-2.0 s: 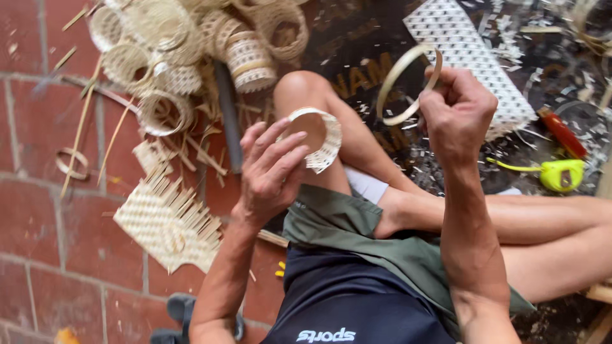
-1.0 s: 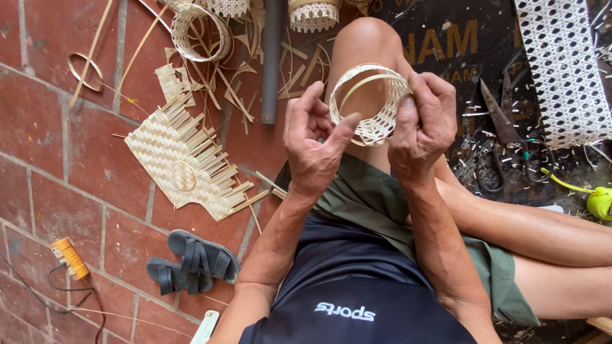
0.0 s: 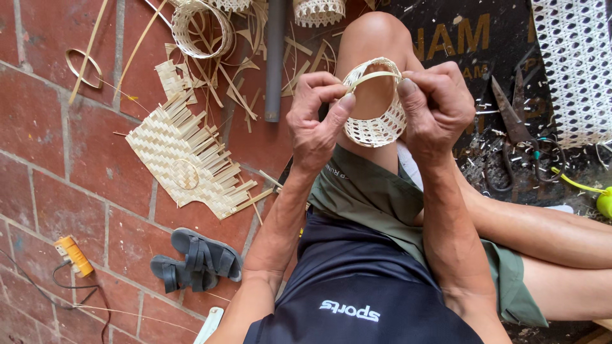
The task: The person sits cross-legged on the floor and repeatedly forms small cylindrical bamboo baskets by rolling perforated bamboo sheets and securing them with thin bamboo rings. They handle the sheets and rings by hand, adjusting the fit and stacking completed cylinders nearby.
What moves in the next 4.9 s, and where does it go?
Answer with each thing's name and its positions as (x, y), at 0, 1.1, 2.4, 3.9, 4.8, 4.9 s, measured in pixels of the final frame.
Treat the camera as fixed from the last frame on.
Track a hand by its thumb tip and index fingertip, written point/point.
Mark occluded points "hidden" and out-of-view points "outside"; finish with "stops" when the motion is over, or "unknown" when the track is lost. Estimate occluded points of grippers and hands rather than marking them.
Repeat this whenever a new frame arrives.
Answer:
perforated bamboo cylinder: (373, 103) (380, 100) (384, 105) outside stops
left hand: (349, 98)/(347, 89) (354, 70)/(382, 59) (358, 71)/(386, 56) (450, 4)/(447, 1) (514, 126)/(509, 123) (524, 124)/(518, 124)
right hand: (402, 78)/(407, 78) (398, 66)/(411, 67) (421, 66)/(402, 67) outside (589, 132)/(609, 128) (595, 136)/(601, 128)

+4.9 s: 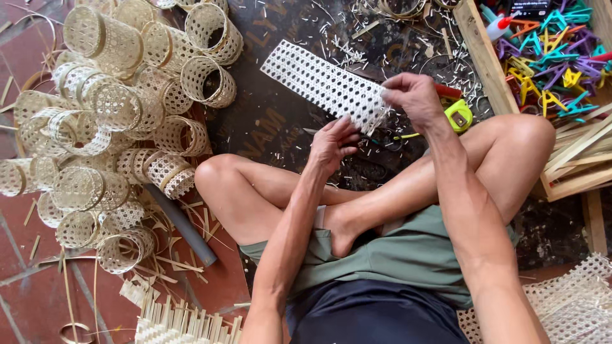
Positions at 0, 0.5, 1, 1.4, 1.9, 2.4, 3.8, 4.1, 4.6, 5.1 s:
perforated bamboo sheet: (325, 87) (274, 79) (265, 98) (287, 96) (293, 105) (300, 111) (317, 104) (320, 129) (305, 152) (286, 137)
dark metal scissors: (364, 151) (357, 143) (374, 132) (366, 122) (369, 124) (379, 120) hidden (361, 124) stops
left hand: (347, 120)/(350, 121) (326, 87)/(325, 74) (304, 92)/(306, 82) (316, 98)/(328, 92) (323, 105)/(331, 98) (336, 115)/(347, 108) (344, 119)/(350, 109) (322, 144)/(330, 131) (330, 174)/(339, 156) (327, 183)/(328, 154)
right hand: (381, 95)/(381, 88) (373, 152)/(364, 132) (362, 149)/(358, 126) (360, 157)/(352, 121) (363, 153)/(358, 140) (371, 148)/(370, 137) (366, 149)/(382, 129) (367, 151)/(369, 111) (356, 206)/(345, 188) (346, 206)/(342, 193)

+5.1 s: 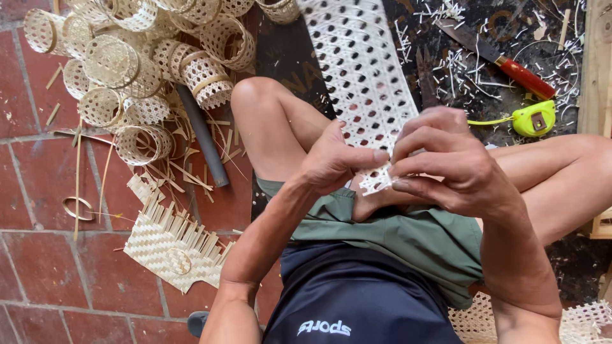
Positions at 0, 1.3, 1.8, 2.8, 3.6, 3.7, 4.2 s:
perforated bamboo sheet: (363, 84) (349, 144) (295, 147) (266, 139) (263, 135) (251, 133) (241, 94)
left hand: (381, 152)/(392, 121) (303, 92)/(310, 65) (279, 159)/(296, 134) (272, 151)/(244, 114) (270, 156)/(245, 110) (261, 167)/(230, 133) (251, 131)/(256, 133)
right hand: (399, 184)/(402, 169) (404, 204)/(393, 187) (304, 141)/(298, 131) (280, 144)/(278, 126) (278, 144)/(274, 94) (280, 142)/(276, 93) (289, 108)/(282, 86)

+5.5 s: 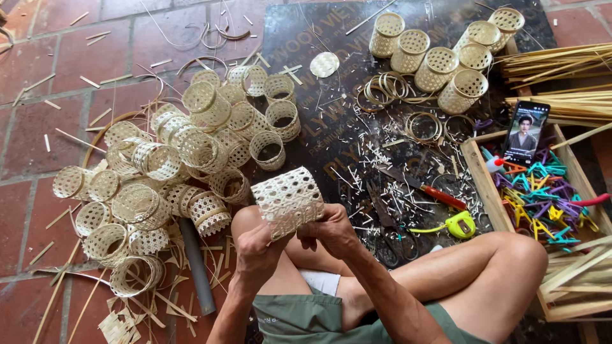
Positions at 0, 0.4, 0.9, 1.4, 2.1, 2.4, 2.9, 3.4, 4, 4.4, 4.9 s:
perforated bamboo sheet: (288, 201) (300, 197) (276, 218) (268, 242) (263, 236) (258, 239) (268, 234) (268, 235) (265, 238) (270, 236) (270, 241)
thin bamboo ring: hidden hidden hidden hidden (416, 129) (389, 153) (309, 218) (282, 229) (272, 233) (281, 226) (277, 239)
left hand: (289, 231)/(289, 223) (300, 221)/(304, 211) (278, 253)/(233, 215) (281, 260)/(255, 222) (281, 253)/(246, 214) (274, 259)/(238, 218) (281, 243)/(252, 214) (283, 256)/(254, 214) (282, 259)/(248, 223) (286, 254)/(252, 223) (285, 258)/(251, 229)
right hand: (300, 225)/(301, 226) (330, 208)/(328, 204) (293, 224)/(298, 226) (359, 176)/(356, 177) (429, 145)/(425, 144) (392, 172)/(392, 167) (321, 232)/(319, 226) (289, 234)/(293, 234) (289, 226)/(289, 222) (295, 282)/(292, 277) (289, 227)/(287, 221)

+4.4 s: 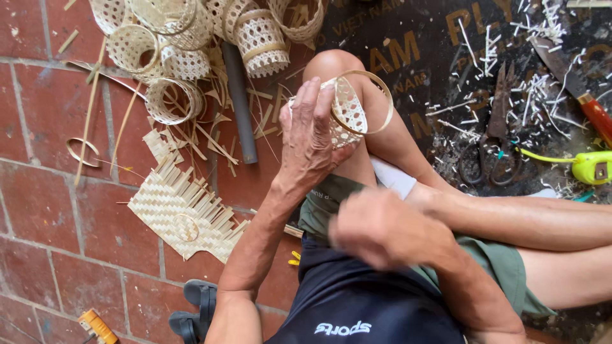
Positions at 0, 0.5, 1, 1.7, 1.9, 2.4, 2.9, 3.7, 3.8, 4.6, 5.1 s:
perforated bamboo sheet: (342, 112) (340, 118) (336, 125) (331, 130) (332, 130) (330, 136) (478, 78) (463, 83) (463, 84) (481, 75) (504, 83)
thin bamboo ring: (361, 102) (349, 118) (336, 122) (332, 120) (333, 120) (331, 128) (479, 71) (462, 77) (463, 78) (493, 88) (492, 85)
left hand: (353, 138)/(325, 88) (350, 143)/(322, 97) (357, 142)/(308, 105) (302, 117)/(318, 98) (304, 114)/(322, 101) (304, 115)/(323, 101) (472, 38)/(490, 34) (456, 45)/(474, 52) (455, 48)/(473, 51) (440, 61)/(444, 55) (476, 103)/(482, 102)
right hand: (361, 183)/(359, 177) (371, 106)/(370, 96) (360, 96)/(359, 87) (343, 96)/(348, 88) (344, 95)/(349, 89) (337, 104)/(345, 101) (503, 40)/(506, 48) (486, 50)/(482, 61) (488, 52)/(479, 63) (519, 78)/(519, 73) outside

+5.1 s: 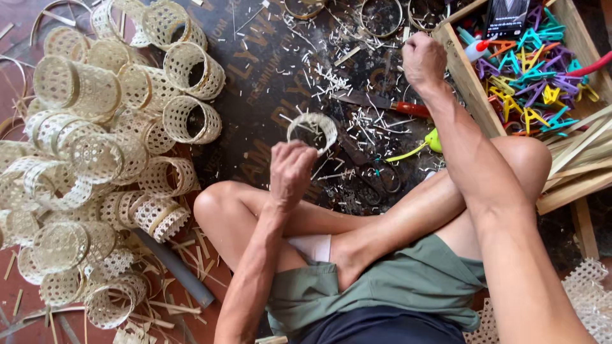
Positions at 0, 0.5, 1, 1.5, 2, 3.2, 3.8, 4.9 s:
thin bamboo ring: (427, 16) (399, 25) (338, 161) (365, 157) (400, 177) (366, 195) (364, 214) (340, 177)
purple plastic clip: hidden (395, 30) (342, 134) (380, 171) (550, 89) hidden hidden hidden
left hand: (313, 152)/(314, 151) (301, 152)/(296, 139) (307, 130)/(330, 141) (360, 177)/(363, 175) (366, 178)/(377, 181) (334, 185)/(344, 182) (339, 197)/(347, 206) (310, 182)/(321, 185)
right hand: (403, 46)/(401, 48) (405, 33)/(404, 29) (368, 171)/(357, 167) (398, 177)/(385, 167) (544, 102)/(550, 92) (373, 172)/(368, 158) (362, 190)/(355, 185) (367, 162)/(359, 157)

